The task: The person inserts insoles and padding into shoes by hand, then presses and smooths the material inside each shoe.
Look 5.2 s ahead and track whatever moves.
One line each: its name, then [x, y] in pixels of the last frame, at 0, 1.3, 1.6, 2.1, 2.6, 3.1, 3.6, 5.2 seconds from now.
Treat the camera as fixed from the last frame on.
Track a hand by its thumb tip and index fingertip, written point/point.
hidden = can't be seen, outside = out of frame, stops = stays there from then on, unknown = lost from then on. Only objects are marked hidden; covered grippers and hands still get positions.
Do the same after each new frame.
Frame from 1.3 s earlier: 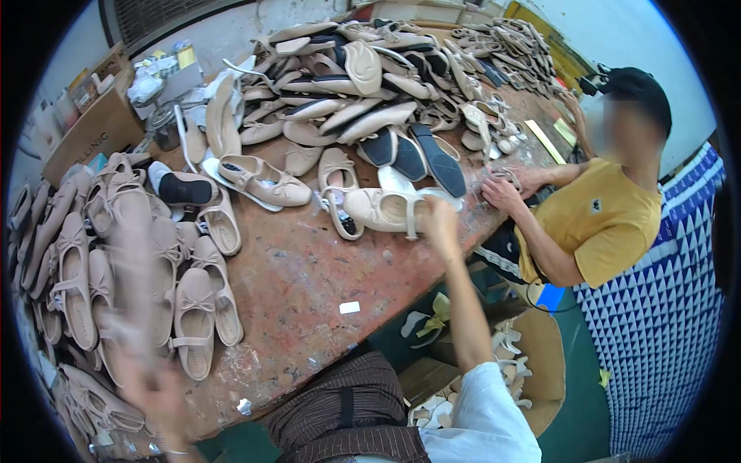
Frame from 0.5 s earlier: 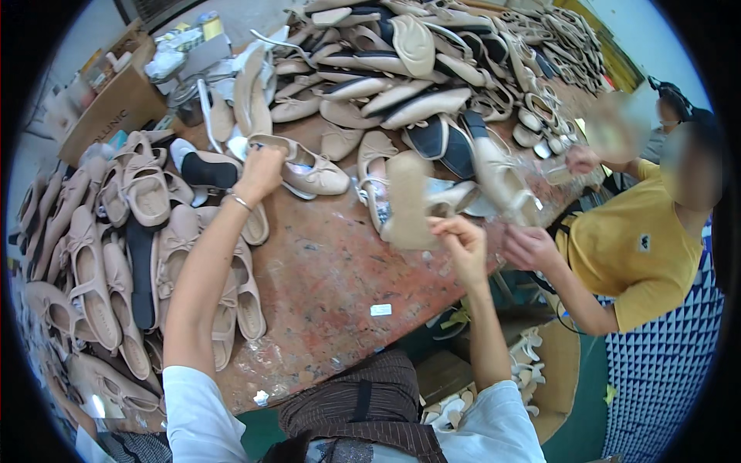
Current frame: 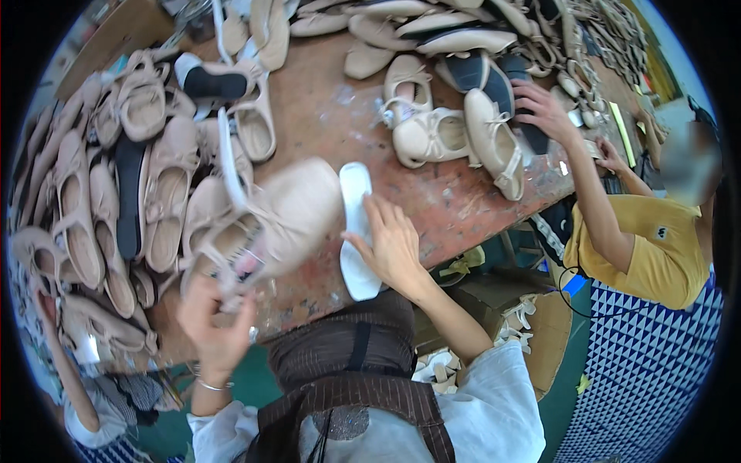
beige bow shoe: [272, 226] [297, 286] [302, 287] [302, 288] [313, 265] [317, 242] [322, 245] [317, 241]
beige insole with white underside: [359, 230] [294, 289] [300, 290] [301, 288] [305, 270] [307, 263] [317, 267] [311, 241]
beige insole with white underside: [230, 162] [264, 163] stops
left hand: [246, 290]/[233, 288] [277, 314]/[245, 296] [266, 301]/[251, 297] [250, 295]/[251, 298] [323, 319]/[314, 322] [347, 318]/[337, 293] [353, 316]/[344, 290] [345, 310]/[342, 287]
right hand: [359, 226]/[375, 191] [290, 306]/[280, 304] [294, 309]/[284, 307] [305, 311]/[289, 306] [303, 253]/[295, 231] [311, 268]/[300, 242] [321, 289]/[317, 258] [308, 266]/[307, 237]

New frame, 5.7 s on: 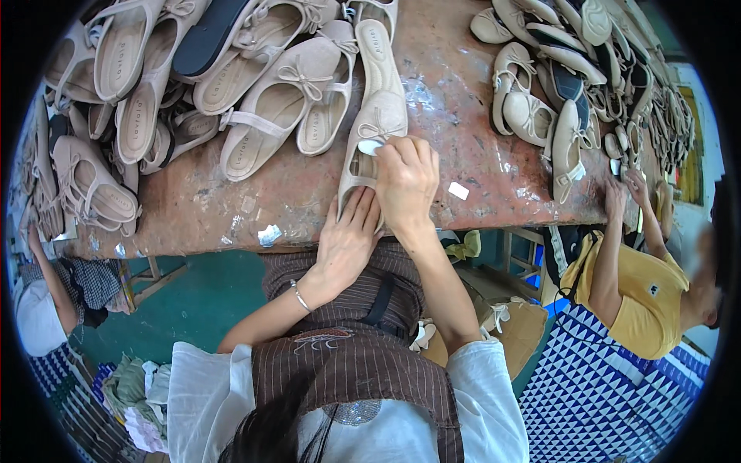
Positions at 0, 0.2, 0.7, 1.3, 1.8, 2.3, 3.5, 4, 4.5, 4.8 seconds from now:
beige bow shoe: [370, 162] [373, 160] [371, 174] [375, 174] [373, 171] [368, 167] [375, 159] [379, 175] stops
beige insole with white underside: [367, 160] [368, 187] [374, 168] [378, 170] [375, 165] [372, 161] [375, 159] [377, 175] [385, 177] [385, 173]
left hand: [371, 233]/[373, 199] [371, 235]/[374, 206] [362, 220]/[347, 191] [380, 183]/[340, 169] [363, 166]/[344, 169] [370, 233]/[367, 214] [381, 243]/[385, 216] [379, 263]/[382, 232] stops
right hand: [382, 162]/[379, 152] [381, 207]/[376, 195] [384, 193]/[443, 144] [381, 189]/[404, 173] [381, 172]/[400, 161] [368, 172]/[431, 107] [367, 188]/[371, 151] [365, 210]/[385, 172] [365, 222]/[384, 185] [369, 196]/[388, 168]

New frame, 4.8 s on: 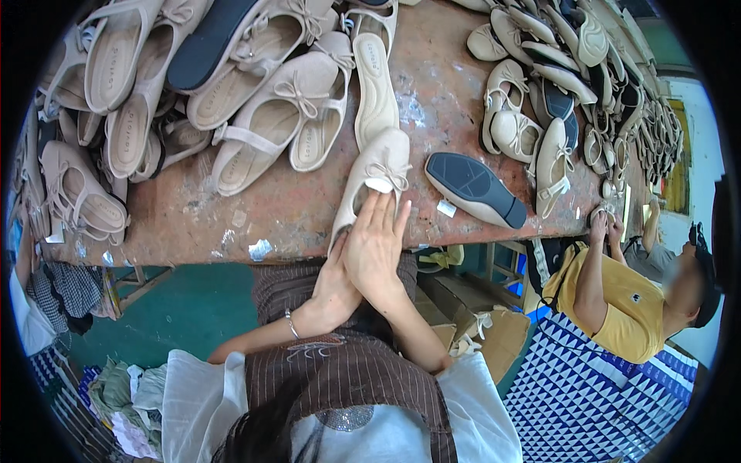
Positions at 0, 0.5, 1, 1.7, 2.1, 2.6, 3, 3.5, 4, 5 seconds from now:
beige bow shoe: [372, 189] [376, 187] [366, 183] [367, 182] [397, 174] [389, 157] [389, 158] [314, 272] [88, 282] hidden
beige insole with white underside: [375, 189] [370, 191] [368, 191] [363, 190] [392, 179] [388, 161] [391, 159] [295, 287] hidden hidden
beige bow shoe: [516, 135] [516, 135] [516, 135] [516, 135] [516, 135] [516, 135] [515, 133] [547, 112] [92, 233] hidden
beige bow shoe: [476, 191] [476, 191] [476, 191] [479, 163] [512, 157] [438, 157] [433, 144] [288, 157] [49, 286] hidden
beige bow shoe: [552, 168] [552, 168] [552, 168] [552, 168] [549, 165] [445, 202] [437, 207] [221, 130] hidden hidden
left hand: [363, 274]/[369, 246] [361, 270]/[362, 246] [356, 266]/[361, 240] [389, 231]/[381, 176] [406, 226]/[422, 197] [429, 225]/[418, 181] [417, 213]/[419, 181] [279, 262]/[255, 206] [84, 308]/[73, 287] unknown
right hand: [359, 212]/[378, 185] [367, 194]/[377, 173] [356, 185]/[358, 185] [492, 198]/[506, 178] [517, 189]/[545, 180] [420, 222]/[425, 203] [519, 165]/[535, 149] [555, 134]/[552, 128] [121, 225]/[128, 221] unknown

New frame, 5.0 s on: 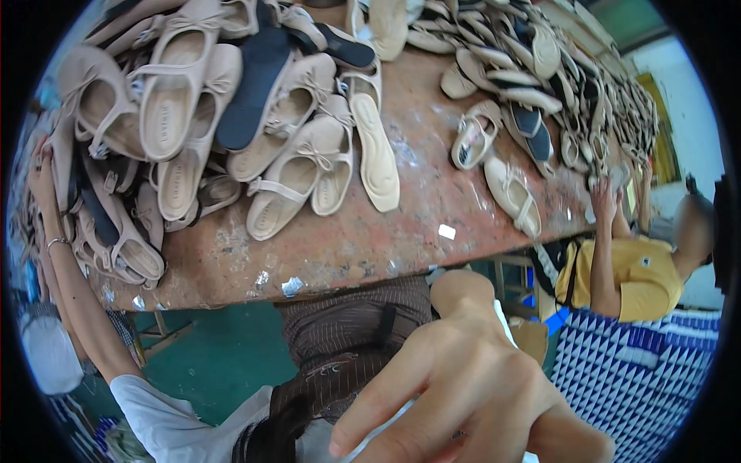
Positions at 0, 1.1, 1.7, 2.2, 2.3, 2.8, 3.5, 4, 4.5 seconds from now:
beige insole with white underside: [375, 153] [375, 153] [375, 153] [375, 153] [375, 153] [367, 143] [498, 258] [439, 209] [377, 260]
beige bow shoe: [476, 134] [476, 134] [476, 134] [476, 134] [476, 134] [476, 134] [477, 129] [353, 259] [352, 257]
beige bow shoe: [512, 196] [496, 211] hidden hidden hidden hidden hidden hidden hidden
left hand: [45, 153]/[43, 144] [73, 188]/[64, 177] [114, 159]/[74, 145] [93, 151]/[74, 139] [90, 156]/[76, 141] [73, 185]/[54, 179] [466, 167]/[464, 149] [306, 283]/[306, 270] [311, 268]/[289, 245]

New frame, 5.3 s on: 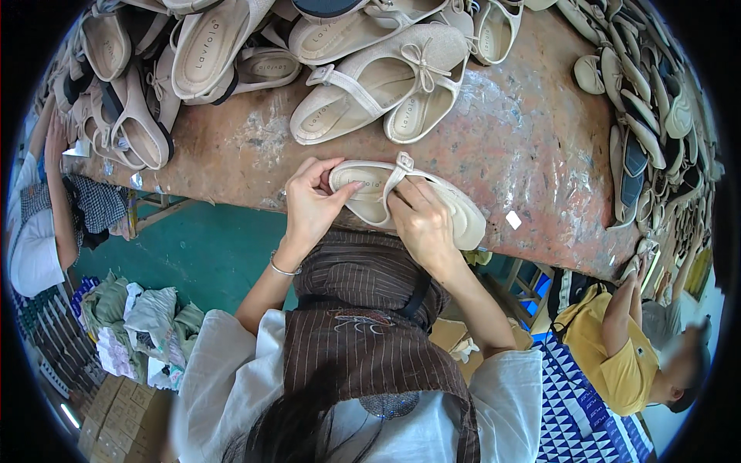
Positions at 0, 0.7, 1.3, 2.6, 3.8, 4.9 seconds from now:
beige insole with white underside: [405, 199] [405, 199] [456, 218] hidden hidden hidden
beige bow shoe: [399, 197] [403, 202] [483, 199] [482, 176] [535, 35] hidden
beige bow shoe: hidden hidden hidden [556, 237] [560, 150] hidden
left hand: [355, 182]/[343, 160] [338, 163]/[338, 161] [431, 263]/[438, 244] [421, 251]/[433, 224] [473, 141]/[482, 98] unknown
right hand: [395, 213]/[392, 197] [401, 221]/[396, 195] [457, 232]/[468, 215] [465, 168]/[470, 162] [517, 221]/[523, 187] outside

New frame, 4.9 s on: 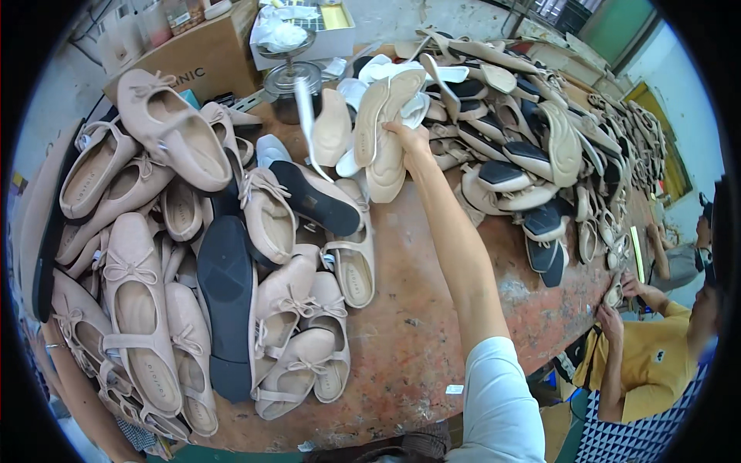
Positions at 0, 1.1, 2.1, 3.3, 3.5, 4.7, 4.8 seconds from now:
bunch of beige and white insoles: [384, 125] [512, 311] [515, 338] stops
beige bow shoe: hidden hidden [416, 330] [372, 415] stops
beige insole with white underside: hidden [498, 314] [528, 375] [438, 414] [404, 417] [385, 413] [389, 413]
beige insole with white underside: [330, 127] [330, 127] [415, 201] [394, 392] stops
left hand: [56, 272]/[53, 267] [306, 190]/[321, 157] [404, 330]/[395, 274] [319, 418]/[315, 414] [327, 418]/[316, 410] [321, 411]/[319, 410] [318, 411]/[318, 410]
right hand: [379, 125]/[388, 122] [496, 333]/[508, 327] [532, 374]/[526, 360] [429, 422]/[417, 415] [396, 428]/[385, 421] [370, 430]/[342, 424] [375, 428]/[346, 422]

